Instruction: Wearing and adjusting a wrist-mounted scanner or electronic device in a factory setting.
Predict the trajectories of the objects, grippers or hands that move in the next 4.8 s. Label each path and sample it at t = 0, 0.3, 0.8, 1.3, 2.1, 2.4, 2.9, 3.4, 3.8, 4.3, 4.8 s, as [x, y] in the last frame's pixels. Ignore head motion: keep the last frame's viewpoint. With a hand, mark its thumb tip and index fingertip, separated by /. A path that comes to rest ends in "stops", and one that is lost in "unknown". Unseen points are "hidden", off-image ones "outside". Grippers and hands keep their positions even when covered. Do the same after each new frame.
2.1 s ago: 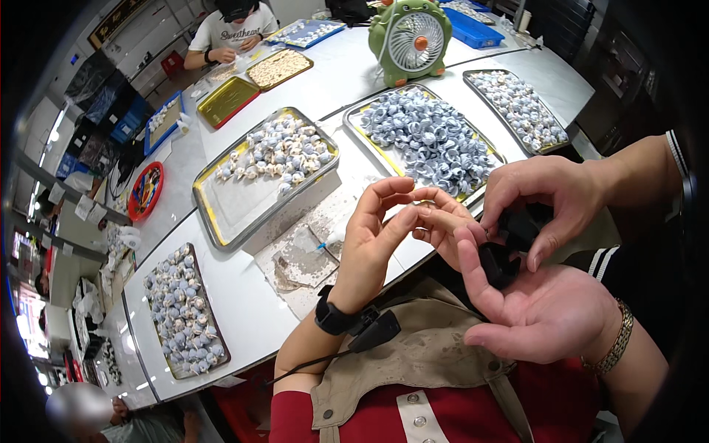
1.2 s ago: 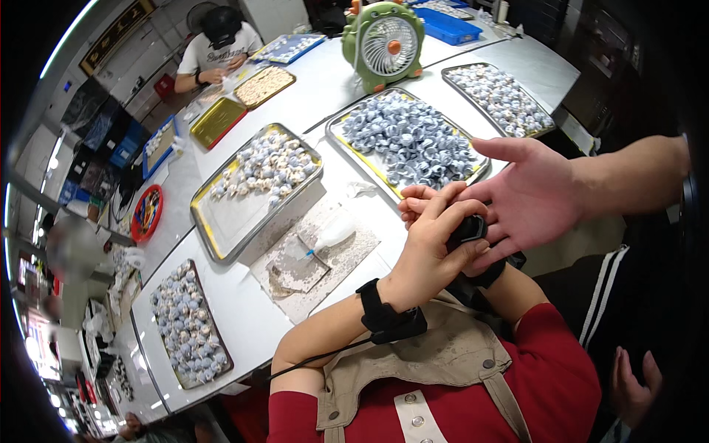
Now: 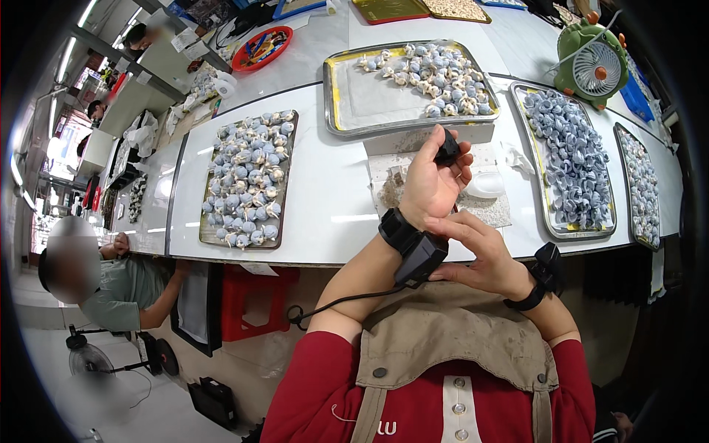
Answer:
small black handheld device: [446, 148] [447, 143] [428, 137] [473, 185] [553, 192] [542, 175] [543, 166] [541, 213] [531, 217] [521, 226] [518, 229]
left hand: [435, 128]/[453, 136] [438, 121]/[455, 129] [428, 116]/[441, 118] [514, 193]/[506, 191] [603, 240]/[591, 223] [596, 212]/[586, 202] [589, 167]/[593, 177] [580, 199]/[593, 209] [579, 228]/[576, 215] [569, 247]/[561, 224] [560, 240]/[555, 232]
right hand: [436, 278]/[430, 221] [436, 272]/[429, 220] [442, 271]/[425, 232] [459, 278]/[460, 269] [520, 203]/[516, 192] [507, 203]/[508, 195] [582, 359]/[519, 360] unknown

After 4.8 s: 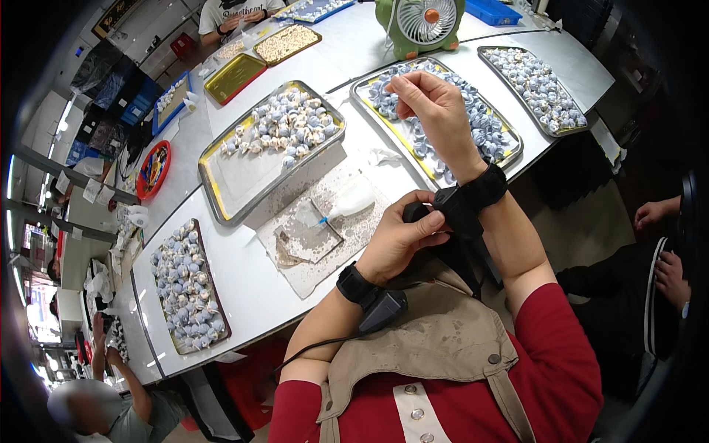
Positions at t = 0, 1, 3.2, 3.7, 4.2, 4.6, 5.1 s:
small black handheld device: [417, 214] [344, 202] [341, 191] [282, 180] [293, 183] [350, 180] [461, 319]
left hand: [439, 209]/[438, 201] [332, 178]/[348, 177] [347, 174]/[351, 171] [283, 161]/[288, 160] [298, 165]/[300, 162] [362, 177]/[349, 170] [463, 343]/[467, 326]
right hand: [399, 79]/[395, 87] [408, 101]/[396, 101] [374, 145]/[358, 146] [344, 293]/[310, 254] [334, 295]/[292, 269] [339, 305]/[311, 273] [327, 291]/[308, 262]

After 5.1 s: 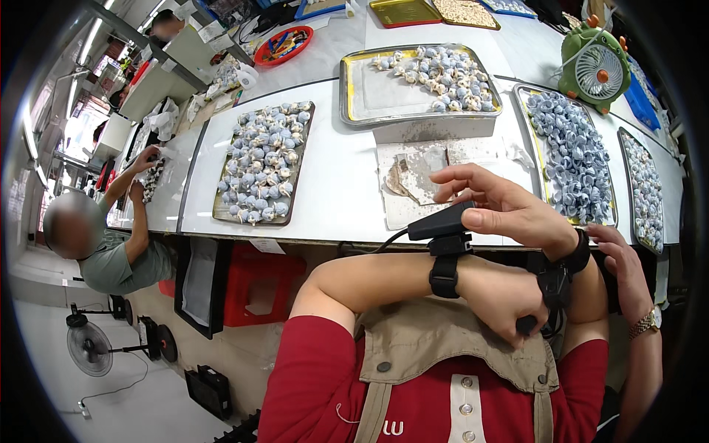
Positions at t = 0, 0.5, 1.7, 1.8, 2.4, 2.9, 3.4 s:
small black handheld device: [526, 324] [434, 94] [368, 100] [373, 103] [407, 114] [413, 137] [447, 160]
left hand: [516, 347]/[526, 334] [396, 48]/[441, 40] [382, 75]/[380, 76] [391, 79]/[386, 81] [418, 95]/[418, 96] [432, 127]/[431, 124] [469, 157]/[467, 152]
right hand: [469, 226]/[447, 194] [438, 221]/[415, 184] [428, 237]/[417, 196] [427, 232]/[419, 206] [427, 240]/[426, 214] [491, 158]/[476, 162] [506, 153]/[495, 151]

